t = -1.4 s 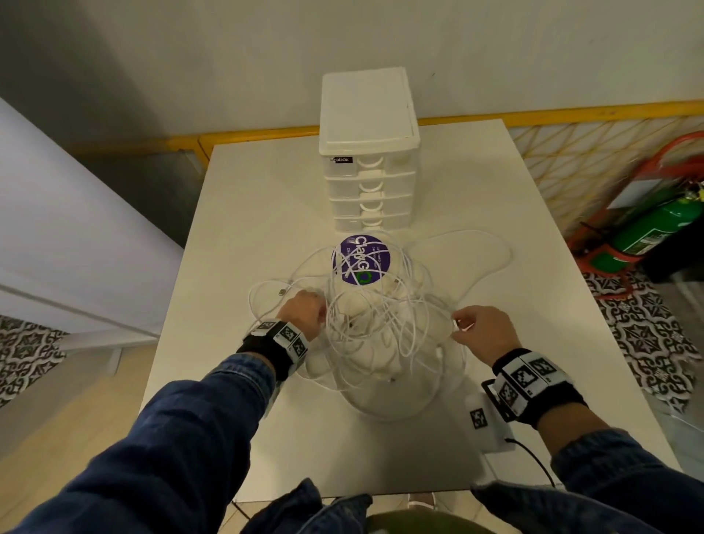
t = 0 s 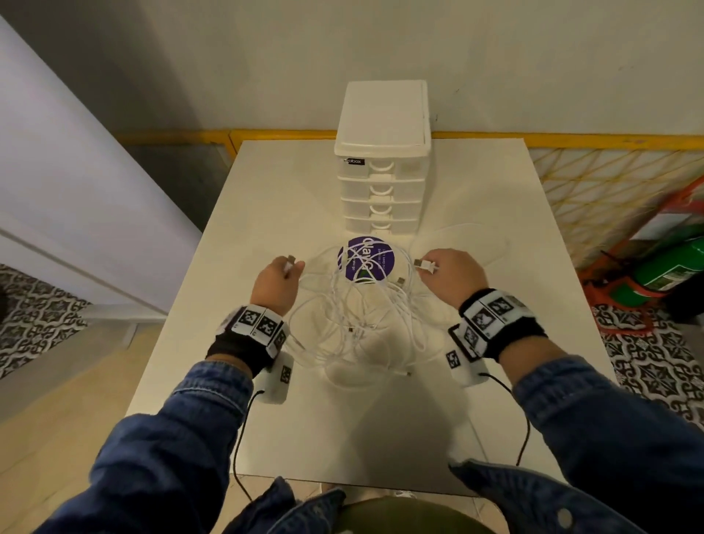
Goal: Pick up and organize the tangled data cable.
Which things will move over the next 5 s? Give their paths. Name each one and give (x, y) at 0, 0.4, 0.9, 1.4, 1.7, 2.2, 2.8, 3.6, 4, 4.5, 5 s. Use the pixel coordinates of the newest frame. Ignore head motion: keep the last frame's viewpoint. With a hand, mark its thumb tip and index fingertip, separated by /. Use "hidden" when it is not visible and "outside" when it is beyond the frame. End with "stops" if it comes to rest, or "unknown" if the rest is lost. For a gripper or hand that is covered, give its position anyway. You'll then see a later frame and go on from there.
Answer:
bunch of white data cables: (357, 314) (346, 312) (355, 309) (361, 304) (366, 296) (391, 312) (398, 333) (373, 300) (378, 304) stops
left hand: (300, 261)/(293, 270) (257, 277)/(254, 290) (302, 269)/(291, 279) (285, 256)/(277, 262) (286, 205)/(286, 204) (346, 182)/(347, 189) (400, 221)/(399, 220) (367, 189)/(378, 205) (380, 200)/(381, 211) (377, 187)/(391, 198) (295, 177)/(305, 182)
right hand: (422, 267)/(422, 272) (390, 276)/(405, 276) (401, 272)/(414, 271) (432, 230)/(433, 226) (428, 207)/(423, 213) (427, 218)/(417, 235) (415, 212)/(405, 219) (374, 206)/(370, 227) (375, 221)/(366, 242) (353, 242)/(345, 228) (379, 246)/(368, 261)

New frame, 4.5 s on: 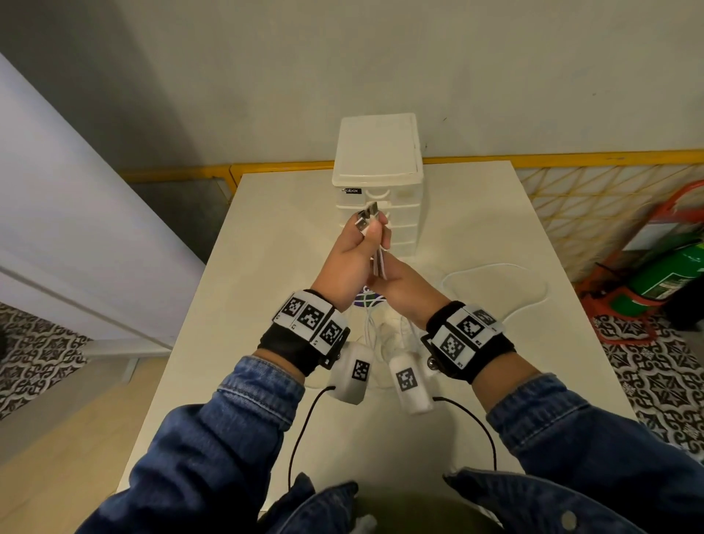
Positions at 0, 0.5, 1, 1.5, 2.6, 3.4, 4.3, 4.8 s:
bunch of white data cables: (383, 325) (382, 327) (376, 328) (377, 334) (380, 334) (386, 339) (397, 327) (398, 325)
left hand: (376, 216)/(389, 225) (297, 209)/(307, 214) (306, 217)/(317, 214) (350, 235)/(355, 226) (334, 229)/(351, 218) (340, 230)/(360, 231) (383, 254)/(382, 259) (349, 220)/(353, 242)
right hand: (355, 268)/(347, 255) (380, 271)/(371, 286) (370, 272)/(366, 292) (358, 261)/(362, 282) (371, 260)/(362, 280) (365, 264)/(357, 282) (390, 262)/(385, 276) (378, 275)/(386, 284)

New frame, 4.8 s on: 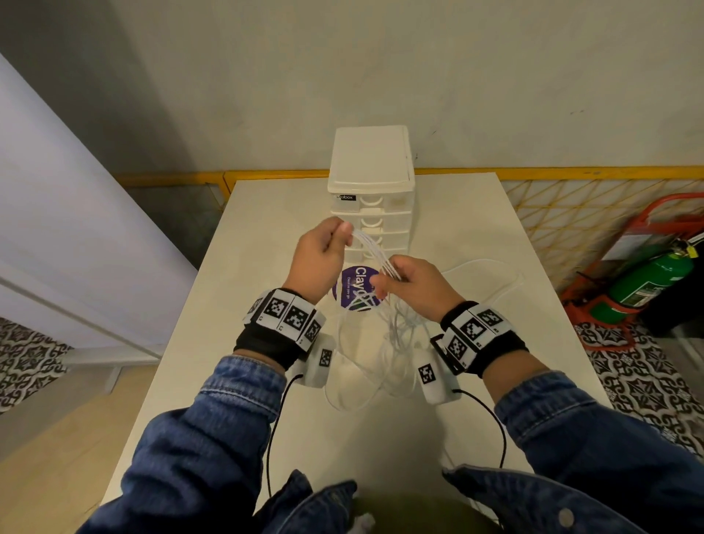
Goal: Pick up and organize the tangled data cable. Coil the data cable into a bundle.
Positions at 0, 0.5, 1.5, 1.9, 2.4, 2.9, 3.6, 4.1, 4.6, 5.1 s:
bunch of white data cables: (393, 325) (391, 306) (370, 323) (379, 319) (376, 303) (372, 323) (401, 288) (399, 282) (379, 232) (356, 273)
left hand: (346, 223)/(350, 244) (264, 188)/(279, 208) (323, 210)/(327, 232) (205, 168)/(229, 186) (302, 194)/(312, 215) (327, 164)/(337, 194) (288, 174)/(299, 197) (353, 213)/(351, 240) (370, 202)/(399, 243) (286, 160)/(312, 178)
right hand: (373, 277)/(380, 286) (415, 296)/(415, 279) (385, 287)/(392, 245) (414, 322)/(410, 311) (433, 261)/(435, 244) (353, 308)/(348, 315) (406, 276)/(412, 235) (378, 226)/(373, 218) (378, 212)/(362, 210) (344, 283)/(341, 288)

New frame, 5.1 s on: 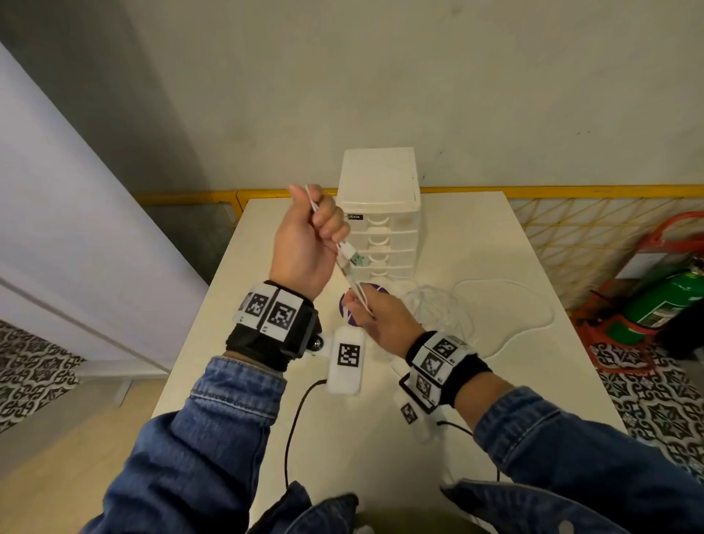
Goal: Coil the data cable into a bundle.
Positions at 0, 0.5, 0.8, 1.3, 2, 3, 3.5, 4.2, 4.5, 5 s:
bunch of white data cables: (361, 292) (370, 298) (405, 306) (380, 296) (365, 292) (384, 303) (360, 285) (360, 287) (339, 314) (373, 299)
left hand: (294, 184)/(319, 201) (326, 226)/(335, 243) (372, 243)/(381, 283) (346, 215)/(352, 242) (324, 212)/(332, 239) (259, 224)/(270, 243) (349, 213)/(345, 247) (224, 189)/(238, 209) (261, 189)/(282, 201) (361, 266)/(362, 303)
right hand: (350, 302)/(346, 306) (363, 292)/(353, 292) (393, 254)/(392, 259) (397, 288)/(392, 260) (406, 269)/(427, 257) (466, 298)/(477, 272) (341, 254)/(342, 241) (374, 289)/(380, 315) (347, 321)/(338, 321) (376, 273)/(366, 261)

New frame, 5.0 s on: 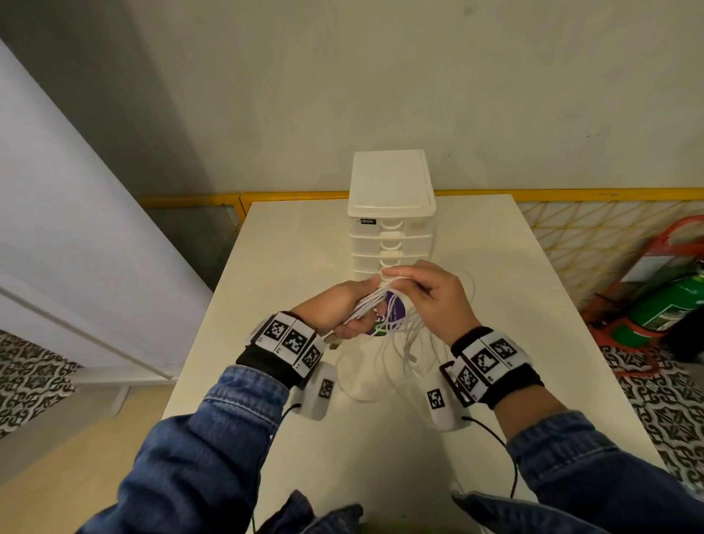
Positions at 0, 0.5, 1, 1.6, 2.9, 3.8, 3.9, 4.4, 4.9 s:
bunch of white data cables: (394, 308) (369, 295) (367, 288) (388, 314) (366, 295) (416, 319) (406, 316) (395, 289) (390, 245)
left hand: (381, 274)/(382, 313) (358, 247)/(359, 285) (290, 193)/(308, 218) (278, 199)/(298, 225) (311, 186)/(333, 207) (421, 266)/(399, 298) (399, 241)/(387, 278) (363, 195)/(361, 234) (365, 194)/(380, 242)
right hand: (396, 281)/(385, 269) (379, 295)/(377, 272) (396, 326)/(400, 303) (422, 342)/(446, 297) (370, 306)/(369, 322) (412, 277)/(416, 287) (430, 274)/(433, 293) (463, 270)/(453, 256) (393, 265)/(383, 273)

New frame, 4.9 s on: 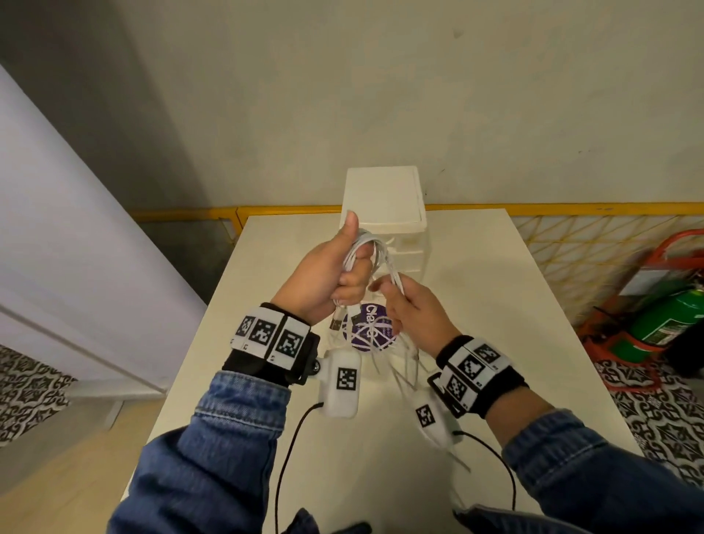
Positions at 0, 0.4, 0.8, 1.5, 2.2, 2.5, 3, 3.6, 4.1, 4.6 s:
bunch of white data cables: (376, 264) (356, 249) (335, 251) (367, 286) (409, 310) (388, 280) (338, 275) (397, 254) (389, 264) (331, 268)
left hand: (350, 214)/(364, 262) (299, 197)/(335, 229) (297, 198)/(319, 211) (388, 276)/(374, 302) (425, 316)/(404, 336) (378, 234)/(381, 260) (234, 220)/(244, 236) (385, 226)/(391, 251) (382, 219)/(385, 248) (258, 205)/(301, 217)
right hand: (381, 283)/(371, 290) (386, 294)/(381, 309) (362, 310)/(359, 309) (372, 321)/(384, 316) (412, 300)/(417, 293) (398, 338)/(400, 322) (446, 327)/(435, 311) (408, 256)/(398, 256) (396, 282)/(393, 303) (367, 339)/(369, 348)

